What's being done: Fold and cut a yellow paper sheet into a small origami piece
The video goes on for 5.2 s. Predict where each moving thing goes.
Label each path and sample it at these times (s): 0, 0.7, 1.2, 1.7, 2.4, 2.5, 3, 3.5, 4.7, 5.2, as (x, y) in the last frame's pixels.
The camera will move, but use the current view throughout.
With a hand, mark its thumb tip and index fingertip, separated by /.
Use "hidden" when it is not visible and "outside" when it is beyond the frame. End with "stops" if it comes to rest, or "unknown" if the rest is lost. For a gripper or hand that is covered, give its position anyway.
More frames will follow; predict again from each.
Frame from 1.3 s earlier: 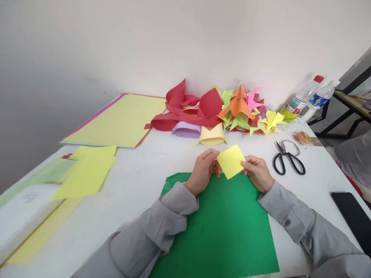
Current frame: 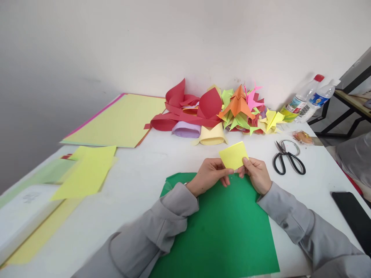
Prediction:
small folded yellow paper: (234, 156) (231, 172) (231, 182) (233, 185) (234, 168) (235, 167) (241, 160) (231, 164) (232, 176) (232, 175)
left hand: (238, 172)/(232, 173) (231, 161)/(228, 174) (235, 166)/(223, 179) (237, 169)/(231, 175) (225, 155)/(218, 162) (226, 155)/(220, 161) (232, 162)/(226, 164) (225, 162)/(220, 172) (233, 196)/(240, 192) (233, 197)/(238, 195)
right hand: (244, 159)/(239, 170) (234, 173)/(231, 174) (236, 169)/(238, 179) (235, 169)/(236, 175) (249, 156)/(246, 161) (247, 158)/(245, 151) (250, 166)/(244, 167) (240, 184)/(233, 187) (243, 173)/(244, 176) (246, 175)/(241, 174)

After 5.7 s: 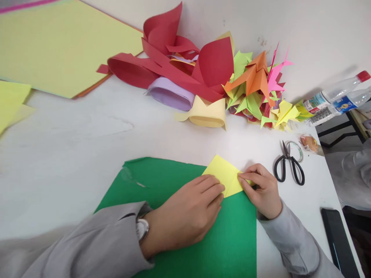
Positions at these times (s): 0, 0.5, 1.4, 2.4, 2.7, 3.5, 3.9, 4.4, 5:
left hand: (223, 206)/(226, 204) (221, 207)/(229, 203) (226, 215)/(232, 200) (223, 216)/(231, 201) (221, 215)/(231, 201) (222, 216)/(231, 201) (222, 206)/(226, 201) (226, 204)/(227, 199) (226, 208)/(230, 196)
right hand: (243, 177)/(237, 177) (243, 177)/(237, 177) (242, 178)/(238, 180) (241, 188)/(244, 168) (250, 185)/(249, 166) (262, 183)/(253, 169) (260, 181)/(254, 169) (239, 182)/(245, 164) (236, 186)/(243, 162)

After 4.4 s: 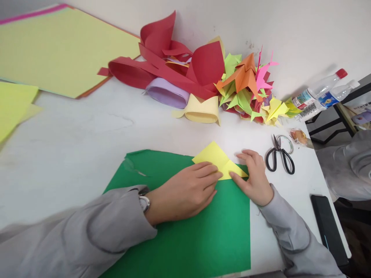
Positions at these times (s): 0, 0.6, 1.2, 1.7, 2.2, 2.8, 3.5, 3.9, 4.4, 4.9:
small folded yellow paper: (219, 162) (216, 162) (215, 162) (215, 162) (216, 162) (216, 162) (217, 164) (218, 163) (219, 160) (221, 147)
left hand: (219, 190)/(220, 186) (220, 194)/(224, 184) (218, 192)/(223, 184) (218, 192)/(222, 185) (218, 192)/(221, 185) (218, 194)/(224, 184) (215, 192)/(218, 191) (217, 184)/(221, 183) (219, 182)/(222, 180) (219, 159)/(223, 164)
right hand: (232, 172)/(237, 156) (230, 176)/(235, 154) (248, 172)/(244, 151) (233, 170)/(243, 152) (249, 169)/(246, 149) (227, 173)/(242, 150) (228, 173)/(241, 151) (228, 174)/(237, 152) (234, 174)/(222, 174) (229, 163)/(223, 161)

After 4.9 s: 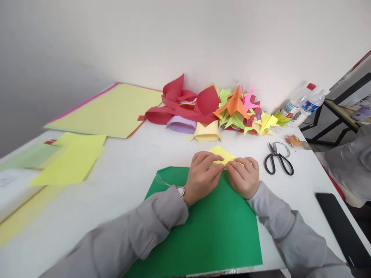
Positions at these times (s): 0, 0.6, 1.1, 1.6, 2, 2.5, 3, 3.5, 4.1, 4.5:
small folded yellow paper: (222, 156) (221, 144) (226, 152) (225, 150) (221, 150) stops
left hand: (221, 165)/(225, 168) (226, 154)/(224, 161) (233, 166)/(231, 168) (232, 163)/(225, 167) (230, 161)/(225, 162) stops
right hand: (230, 168)/(225, 167) (235, 161)/(246, 151) (228, 163)/(231, 169) (231, 160)/(234, 163) (232, 159)/(234, 163) (246, 148)/(239, 160) (235, 160)/(234, 164) (252, 148)/(241, 150) (236, 155)/(237, 163) (254, 147)/(247, 154)

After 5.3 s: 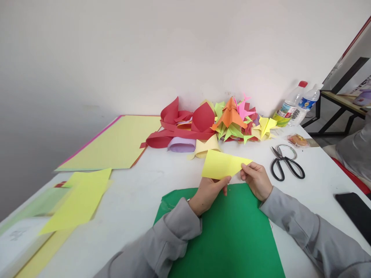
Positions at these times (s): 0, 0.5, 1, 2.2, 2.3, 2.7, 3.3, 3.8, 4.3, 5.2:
small folded yellow paper: (223, 164) (223, 165) (224, 171) (226, 163) (225, 165) (224, 164) (220, 163) (220, 168) (220, 166) (227, 158)
left hand: (233, 176)/(227, 184) (233, 176)/(226, 187) (234, 178)/(226, 196) (236, 177)/(232, 182) (236, 177)/(232, 182) (234, 178)/(228, 186) (229, 176)/(226, 176) (234, 177)/(226, 188) (234, 177)/(228, 183) (232, 173)/(225, 177)
right hand: (242, 165)/(245, 173) (243, 166)/(242, 172) (234, 178)/(236, 181) (236, 172)/(239, 177) (235, 175)/(237, 179) (236, 172)/(238, 176) (257, 154)/(250, 163) (233, 178)/(239, 181) (235, 174)/(240, 181) (240, 169)/(243, 172)

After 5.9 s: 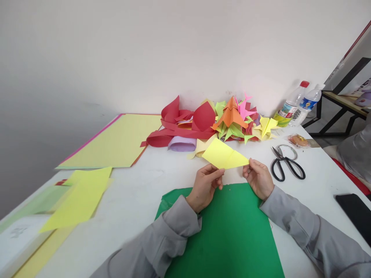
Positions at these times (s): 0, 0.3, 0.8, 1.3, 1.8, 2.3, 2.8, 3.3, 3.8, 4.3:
small folded yellow paper: (223, 156) (227, 157) (224, 164) (220, 160) (220, 166) (225, 157) (225, 154) (230, 160) (236, 164) (236, 166)
left hand: (227, 170)/(219, 173) (230, 172)/(225, 174) (234, 175)/(230, 173) (230, 172)/(226, 177) (235, 178)/(231, 176) (230, 172)/(227, 174) (223, 166)/(218, 170) (220, 162)/(218, 168) (228, 169)/(225, 175) (222, 163)/(224, 172)
right hand: (250, 159)/(247, 167) (240, 170)/(241, 173) (237, 172)/(238, 178) (250, 158)/(249, 165) (235, 175)/(239, 181) (239, 168)/(243, 174) (239, 169)/(236, 177) (229, 189)/(238, 198) (229, 187)/(232, 194) (229, 187)/(233, 194)

